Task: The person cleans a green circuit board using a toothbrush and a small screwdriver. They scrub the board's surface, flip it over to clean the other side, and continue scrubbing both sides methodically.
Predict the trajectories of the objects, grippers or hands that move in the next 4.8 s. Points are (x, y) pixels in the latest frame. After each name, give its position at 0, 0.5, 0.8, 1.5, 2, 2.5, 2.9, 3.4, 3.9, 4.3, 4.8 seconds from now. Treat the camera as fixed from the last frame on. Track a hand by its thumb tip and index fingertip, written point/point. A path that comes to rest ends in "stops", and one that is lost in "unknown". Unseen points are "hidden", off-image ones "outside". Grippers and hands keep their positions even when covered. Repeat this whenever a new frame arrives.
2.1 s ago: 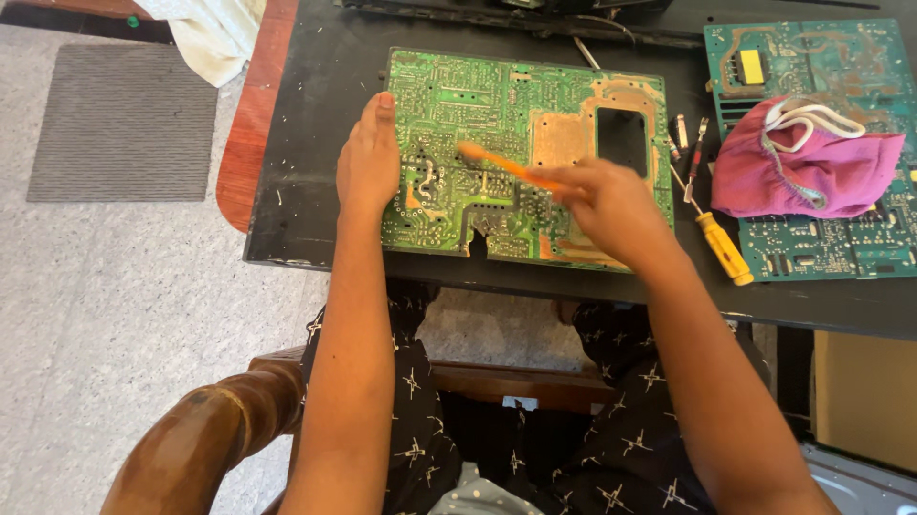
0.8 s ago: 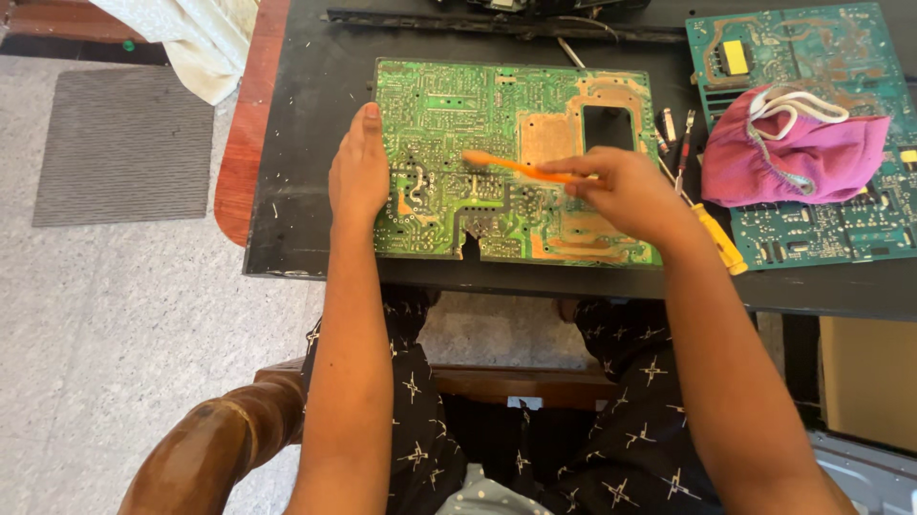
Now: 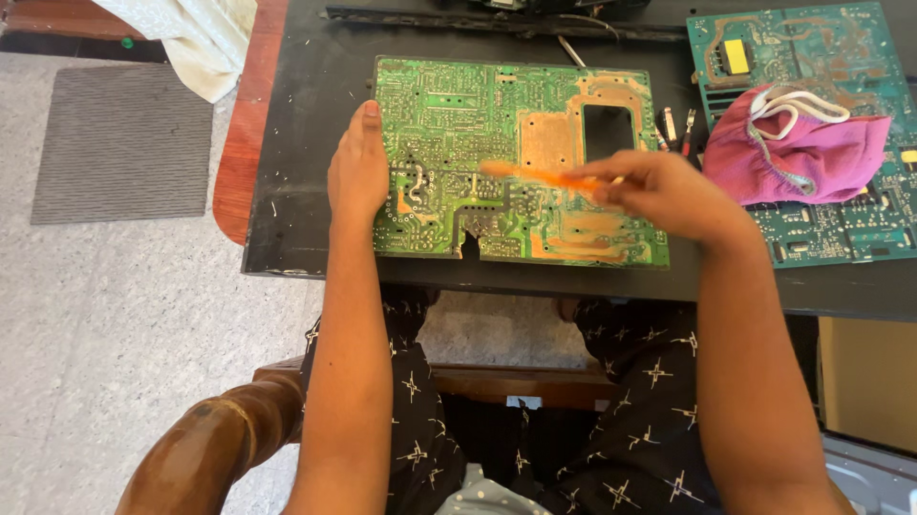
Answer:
green and tan circuit board with cutout: (517, 163) (518, 163) (518, 161) (516, 164) (517, 163) (518, 165) (515, 161) (522, 161) (525, 109) (489, 99) (469, 149)
orange toothbrush: (553, 177) (586, 164) (578, 228) (622, 220) (648, 242) (683, 243) (728, 127) (652, 116) (757, 56) (802, 75) (766, 81)
left hand: (368, 105)/(366, 104) (367, 106)/(364, 104) (367, 107)/(365, 105) (369, 108)/(365, 107) (369, 108)/(365, 108) (372, 109)/(367, 108) (384, 132)/(365, 118) (391, 133)/(372, 121) (327, 104)/(324, 91) (207, 178)/(216, 120) (241, 136)/(250, 80)
right hand: (595, 204)/(568, 182) (624, 191)/(599, 167) (632, 231)/(598, 215) (671, 224)/(646, 209) (697, 244)/(671, 232) (733, 249)/(708, 238) (711, 183)/(711, 158) (648, 151)/(677, 145) (708, 112)/(713, 101) (701, 120)/(691, 84) (679, 140)/(653, 123)

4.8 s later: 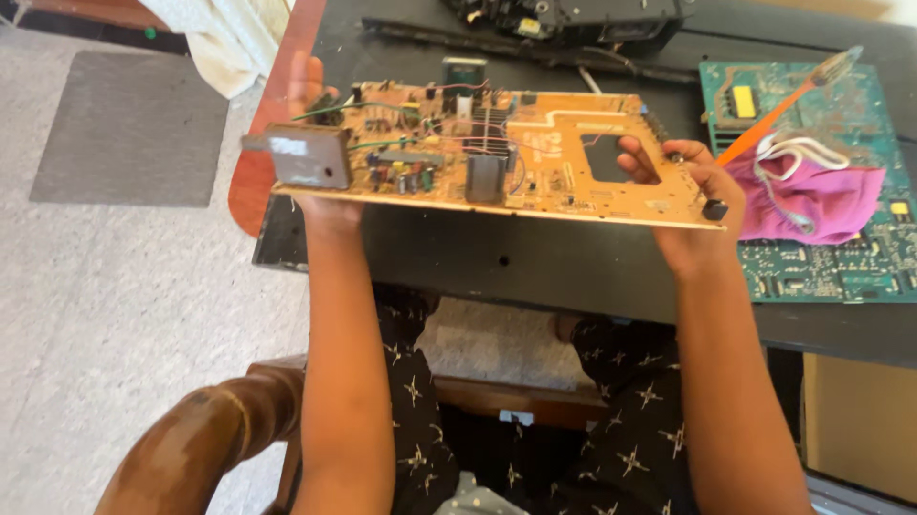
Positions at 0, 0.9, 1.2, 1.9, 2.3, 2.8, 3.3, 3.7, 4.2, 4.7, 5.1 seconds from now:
green and tan circuit board with cutout: (499, 154) (500, 196) (492, 184) stops
orange toothbrush: (774, 117) (620, 160) (589, 161) (598, 157) (556, 183) (544, 168) (546, 141) (565, 151) (578, 155) (562, 170) (586, 201)
left hand: (287, 121)/(299, 71) (393, 148)/(372, 130) (409, 154)/(371, 121) (421, 149)/(383, 113) (422, 147)/(388, 118) (419, 145)/(377, 115) (419, 145)/(374, 119) stops
right hand: (692, 164)/(669, 147) (615, 210)/(603, 208) (589, 210)/(579, 197) (611, 197)/(606, 177) (587, 202)/(576, 179) (562, 201)/(561, 166) (569, 171)/(562, 130) (585, 188)/(576, 150) (602, 189)/(593, 154) (590, 198)/(571, 167) (622, 212)/(595, 190)

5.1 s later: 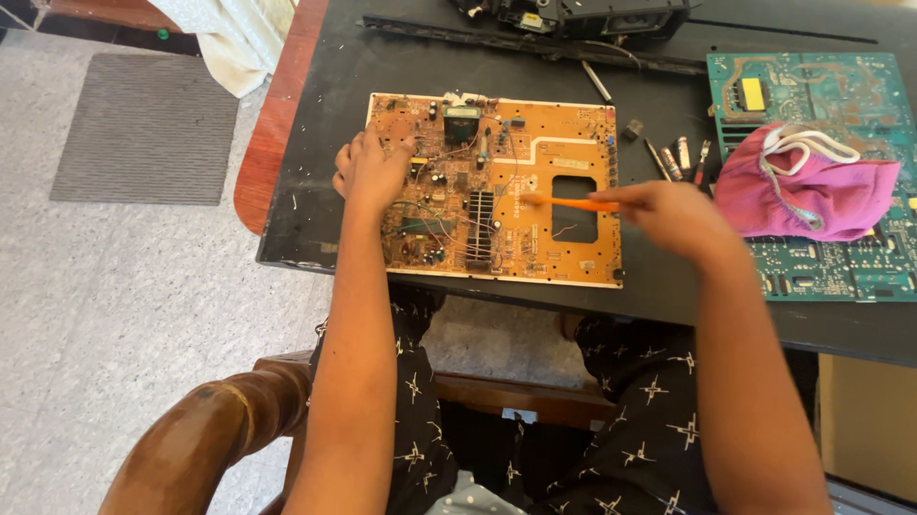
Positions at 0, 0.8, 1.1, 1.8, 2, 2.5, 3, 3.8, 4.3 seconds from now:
orange toothbrush: (585, 203) (539, 161) (580, 152) (590, 178) (542, 186) (564, 198) (601, 187) (638, 173) (643, 169)
right hand: (621, 215)/(593, 192) (568, 179)/(551, 157) (602, 167)/(585, 150) (621, 197)/(607, 177) (576, 200)/(559, 179) (591, 221)/(572, 191) (636, 210)/(617, 188) (665, 200)/(651, 175) (675, 193)/(653, 171)

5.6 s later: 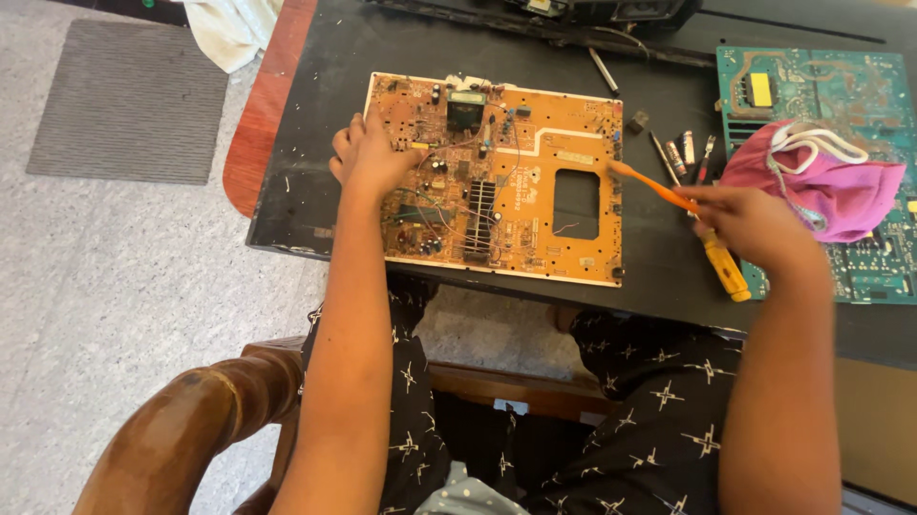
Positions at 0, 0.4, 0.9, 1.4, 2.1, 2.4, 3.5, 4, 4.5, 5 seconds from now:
orange toothbrush: (665, 193) (664, 193) (663, 223) (669, 202) (645, 143) (562, 153) (542, 144) (562, 189) (570, 181) (575, 186)
pink cloth with white straps: (812, 182) (812, 182) (812, 182) (812, 182) (778, 178) (770, 180) stops
right hand: (698, 219)/(678, 191) (699, 207)/(678, 186) (721, 246)/(682, 224) (719, 215)/(693, 199) (661, 167)/(654, 146) (589, 181)/(580, 154) (574, 167)/(560, 145) (596, 211)/(576, 186) (603, 198)/(584, 174) (614, 209)/(596, 185)

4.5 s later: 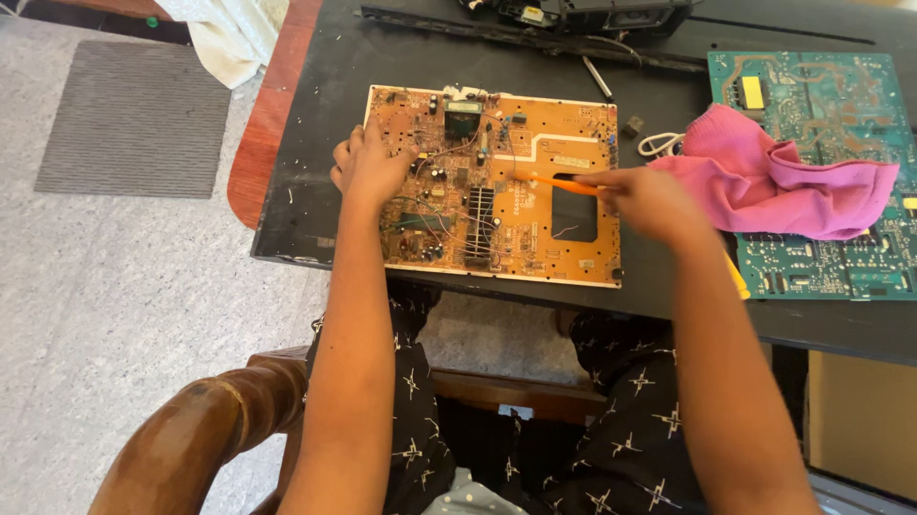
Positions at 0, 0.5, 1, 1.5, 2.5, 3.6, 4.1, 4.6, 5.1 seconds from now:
orange toothbrush: (567, 185) (573, 189) (569, 201) (590, 218) (575, 246) (579, 249) (592, 265) (612, 257) (637, 258)
right hand: (600, 200)/(581, 177) (612, 211)/(594, 188) (621, 212)/(588, 202) (648, 223)/(610, 209) (622, 258)/(588, 239) (629, 254)/(593, 241) (639, 265)/(608, 252) (671, 259)/(636, 250) (691, 268)/(668, 255)

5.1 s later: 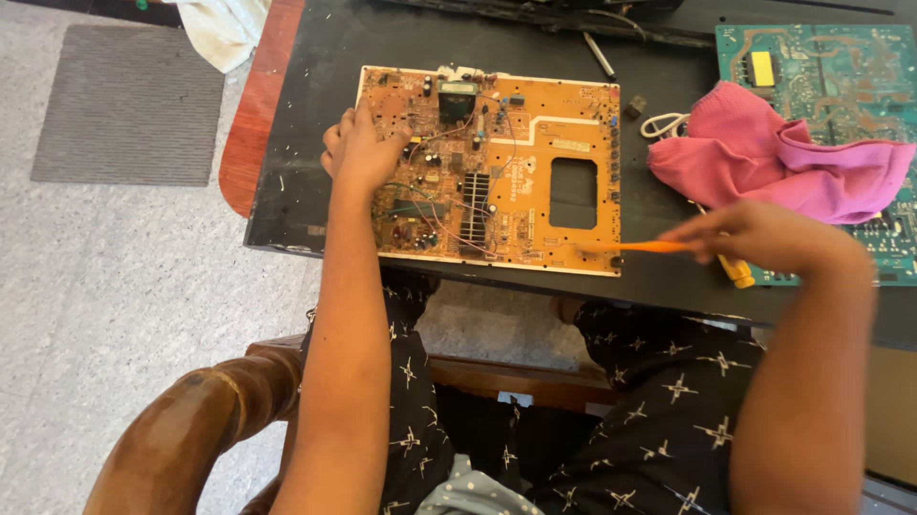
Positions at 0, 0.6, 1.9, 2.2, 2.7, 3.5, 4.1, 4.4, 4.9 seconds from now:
orange toothbrush: (642, 246) (668, 211) (661, 140) (663, 170) (555, 148) (578, 156) (580, 155) (605, 142) (492, 167)
left hand: (409, 135)/(362, 97) (409, 134)/(362, 99) (412, 133)/(364, 96) (411, 134)/(364, 100) (407, 132)/(361, 97) (525, 203)/(478, 122) (482, 135)/(491, 104) (437, 125)/(430, 89) (429, 190)/(410, 164)
right hand: (698, 256)/(674, 243) (715, 224)/(701, 215) (700, 174)/(686, 152) (701, 194)/(686, 170) (591, 174)/(573, 151) (612, 177)/(596, 153) (613, 176)/(598, 152) (641, 157)/(621, 131) (503, 183)/(494, 159)

